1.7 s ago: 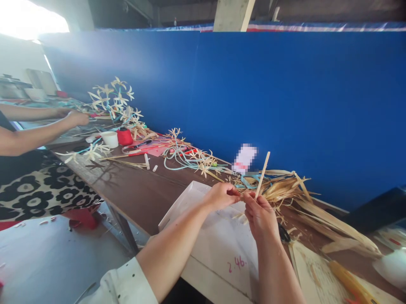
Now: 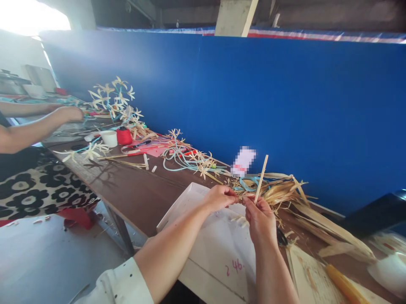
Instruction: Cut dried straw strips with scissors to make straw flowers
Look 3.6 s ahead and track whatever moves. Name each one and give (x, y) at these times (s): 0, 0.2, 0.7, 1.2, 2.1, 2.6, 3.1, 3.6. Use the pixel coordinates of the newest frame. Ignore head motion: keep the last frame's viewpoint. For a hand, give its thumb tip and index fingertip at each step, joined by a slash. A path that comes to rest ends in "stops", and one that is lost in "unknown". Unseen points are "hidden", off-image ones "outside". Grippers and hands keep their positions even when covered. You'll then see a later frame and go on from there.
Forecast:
pale dried straw strip: (261, 179) (260, 179) (240, 184) (233, 183) (232, 182) (239, 186) (233, 186) (256, 182)
left hand: (240, 200)/(238, 199) (241, 199)/(238, 199) (233, 186)/(232, 189) (235, 193)/(235, 193) (235, 193)/(232, 199) (235, 195)/(233, 200) (233, 192)/(233, 196) (233, 192)/(231, 196)
right hand: (247, 197)/(248, 197) (247, 197)/(248, 196) (241, 198)/(239, 190) (238, 198)/(236, 190) (238, 199)/(236, 193) (246, 199)/(244, 191) (239, 199)/(237, 190) (255, 198)/(259, 189)

